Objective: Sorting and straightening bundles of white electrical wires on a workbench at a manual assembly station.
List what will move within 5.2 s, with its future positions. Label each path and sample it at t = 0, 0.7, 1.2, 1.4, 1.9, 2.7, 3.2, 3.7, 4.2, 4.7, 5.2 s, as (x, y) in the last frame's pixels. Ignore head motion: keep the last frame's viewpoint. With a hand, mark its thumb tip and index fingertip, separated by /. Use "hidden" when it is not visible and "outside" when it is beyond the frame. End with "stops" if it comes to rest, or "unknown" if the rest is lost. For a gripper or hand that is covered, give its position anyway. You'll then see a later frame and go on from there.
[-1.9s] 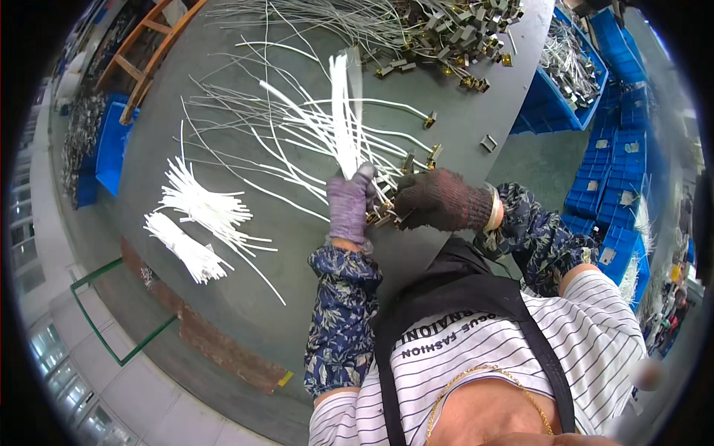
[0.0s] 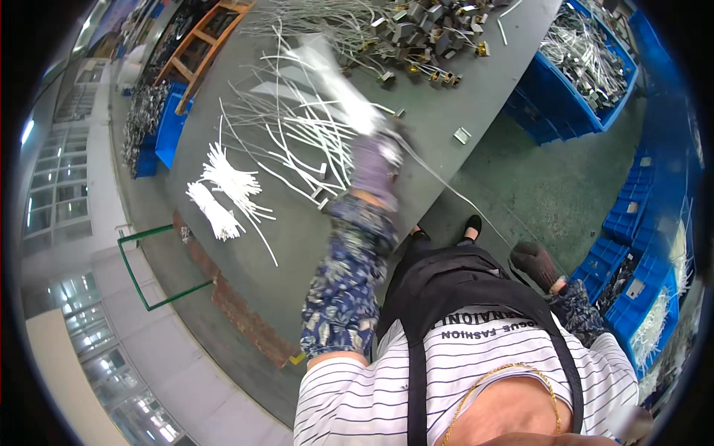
bunch of white sleeves: (348, 98) (326, 113) (271, 172) (253, 200) (264, 142) (358, 114) (274, 99) (313, 121) (353, 111) (335, 117) (274, 100)
bundle of sleeved wires with metal clips: (310, 139) (310, 139) (296, 149) (272, 178) stops
white wire with metal clip: hidden hidden hidden hidden (355, 61) (430, 176) (408, 163) (389, 162) (336, 115) stops
white wire with metal clip: hidden hidden hidden hidden hidden hidden hidden hidden hidden (357, 111) (411, 163)
left hand: (394, 130)/(394, 131) (332, 149)/(332, 161) (295, 187)/(295, 191) (281, 210)/(282, 210) (286, 164)/(295, 168) (384, 124)/(393, 129) (296, 92)/(309, 92) (358, 140)/(367, 141) (357, 139)/(359, 153) (351, 123)/(368, 127) (298, 93)/(311, 91)
right hand: (517, 259)/(517, 260) (370, 159)/(376, 128) (328, 179)/(333, 169) (308, 220)/(312, 207) (391, 94)/(398, 81) (503, 265)/(506, 264) (532, 265)/(532, 273) (488, 230)/(487, 234) (384, 160)/(398, 149) (416, 152)/(419, 157) (525, 263)/(526, 272)

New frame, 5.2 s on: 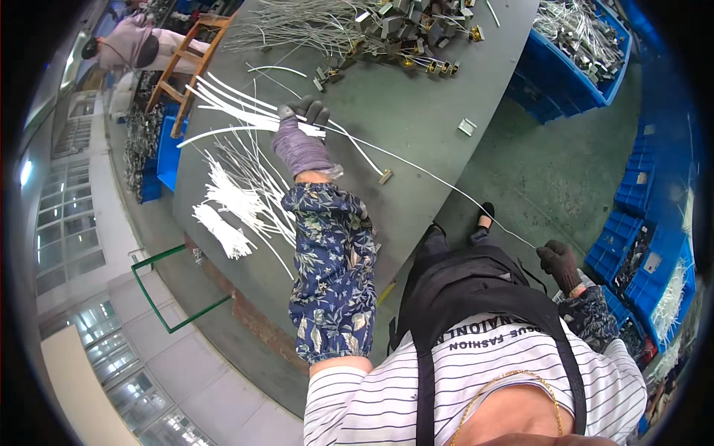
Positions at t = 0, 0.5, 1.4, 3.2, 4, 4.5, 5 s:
bunch of white sleeves: (259, 119) (266, 140) (296, 134) (359, 136) (310, 130) (374, 138) (372, 124)
white wire with metal clip: (413, 165) (382, 174) (381, 240) (454, 197) (341, 129) stops
white wire with metal clip: hidden hidden hidden hidden hidden (422, 71) (469, 178)
left hand: (283, 108)/(296, 104) (305, 142)/(314, 139) (341, 134)/(349, 136) (381, 149)/(388, 152) (336, 151)/(345, 159) (403, 147)/(414, 144) (407, 129)/(415, 130)
right hand: (541, 251)/(542, 259) (520, 229)/(522, 236) (523, 239)/(527, 244) (533, 236)/(534, 243) (434, 92)/(445, 65) (475, 131)/(473, 125) (555, 275)/(556, 280)

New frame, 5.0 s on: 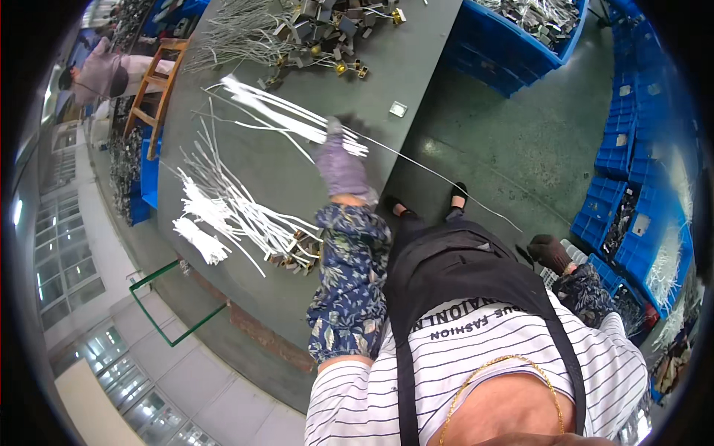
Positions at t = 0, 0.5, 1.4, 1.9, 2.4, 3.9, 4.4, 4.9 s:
bunch of white sleeves: (301, 124) (265, 134) (244, 165) (259, 141) (272, 122) (252, 123) (224, 163) (315, 135)
white wire with metal clip: (407, 158) (400, 147) (370, 173) (355, 145) (260, 130) stops
white wire with metal clip: hidden hidden hidden hidden hidden (384, 167) (355, 182) (353, 163)
left hand: (333, 122)/(345, 122) (296, 123)/(306, 120) (262, 148)/(273, 145) (314, 145)/(319, 145) (294, 146)/(300, 152) (279, 113)/(290, 112) (247, 149)/(259, 143) (332, 164)/(333, 167)
right hand: (528, 248)/(530, 253) (520, 233)/(521, 237) (509, 243)/(513, 246) (477, 217)/(471, 206) (357, 115)/(368, 77) (526, 241)/(525, 241) (510, 227)/(512, 228) (463, 213)/(463, 207)

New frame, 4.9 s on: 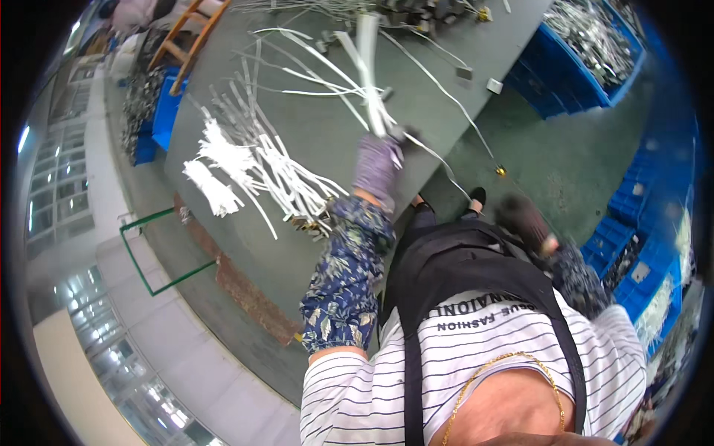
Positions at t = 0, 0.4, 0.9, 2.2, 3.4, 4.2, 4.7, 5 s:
bunch of white sleeves: (373, 100) (366, 125) (365, 117) (360, 110) (353, 82) (253, 113) (435, 112) (341, 89)
white wire with metal clip: (411, 138) (359, 79) (366, 81) (341, 74) (341, 74) (341, 74) hidden hidden
white wire with brass clip: (430, 76) (430, 76) (430, 76) (433, 85) (458, 154) (412, 158) (420, 133) (378, 117)
left hand: (385, 135)/(384, 138) (400, 138)/(408, 139) (404, 129)/(410, 127) (390, 125)/(404, 128) (387, 91)/(400, 92) (277, 101)/(295, 92) (422, 137)/(423, 142) (383, 115)/(383, 127)
right hand: (498, 214)/(498, 208) (428, 152)/(425, 127) (461, 228)/(455, 211) (494, 167)/(490, 157) (534, 239)/(534, 243) (529, 236)/(530, 244) (519, 224)/(519, 229) (476, 176)/(474, 169)

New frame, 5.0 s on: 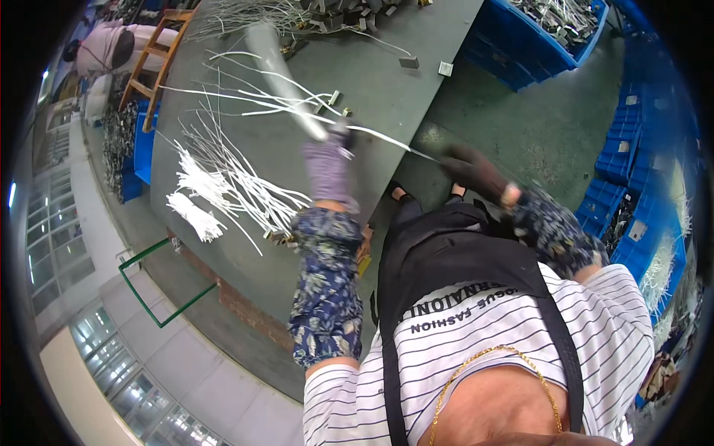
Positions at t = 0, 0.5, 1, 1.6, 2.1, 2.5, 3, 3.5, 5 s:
bunch of white sleeves: (296, 103) (292, 108) (388, 93) (245, 107) (242, 109) (318, 119) (274, 108) (323, 98) (284, 111)
white wire with metal clip: (368, 37) (364, 40) (419, 113) (401, 152) (392, 153) (389, 138) (306, 94) hidden hidden
white wire with brass clip: hidden hidden hidden (317, 43) (317, 43) (317, 43) (317, 43) (357, 82) (400, 160)
left hand: (339, 121)/(343, 132) (322, 121)/(333, 121) (415, 112)/(425, 113) (284, 93)/(295, 87) (281, 97)/(293, 93) (380, 136)/(379, 140) (304, 128)/(309, 137) (354, 107)/(370, 106) (318, 115)/(334, 112)
right hand: (443, 165)/(442, 159) (407, 93)/(409, 77) (509, 220)/(503, 208) (526, 242)/(528, 244) (527, 239)/(529, 241) (499, 206)/(498, 205) (361, 106)/(368, 71) (444, 168)/(446, 170) (515, 226)/(519, 231)

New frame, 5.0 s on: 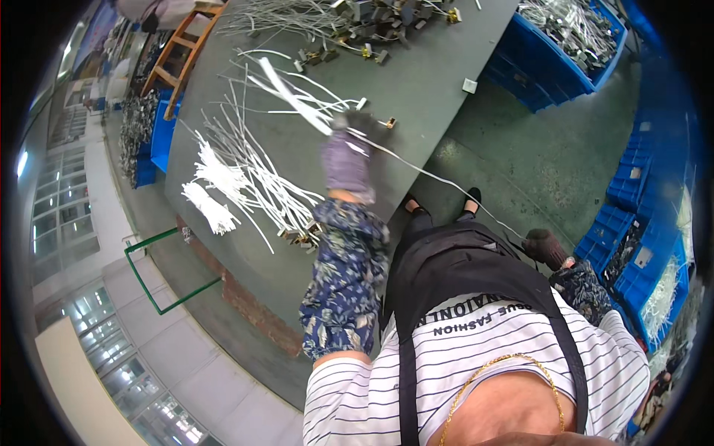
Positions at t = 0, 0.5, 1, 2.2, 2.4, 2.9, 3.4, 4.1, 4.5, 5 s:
bunch of white sleeves: (309, 111) (248, 130) (248, 138) (337, 115) (318, 114) (320, 121) (286, 88) (378, 95) (331, 103) (294, 128)
white wire with brass clip: (418, 169) (386, 175) (379, 164) (367, 138) (337, 130) hidden hidden hidden hidden hidden
white wire with metal clip: hidden hidden hidden hidden hidden (345, 66) (419, 160) (405, 136) (335, 124) hidden
left hand: (342, 118)/(358, 117) (282, 127)/(295, 119) (300, 138)/(308, 137) (379, 141)/(368, 157) (337, 136)/(335, 148) (347, 121)/(359, 122) (324, 89)/(338, 91) (413, 146)/(418, 148) (342, 126)/(346, 133) (315, 132)/(330, 134)
right hand: (524, 243)/(528, 248) (523, 244)/(526, 248) (524, 237)/(532, 240) (437, 172)/(444, 164) (384, 161)/(387, 138) (414, 114)/(417, 110) (530, 258)/(530, 248) (515, 227)/(515, 216) (398, 169)/(394, 130) (379, 93)/(383, 86)

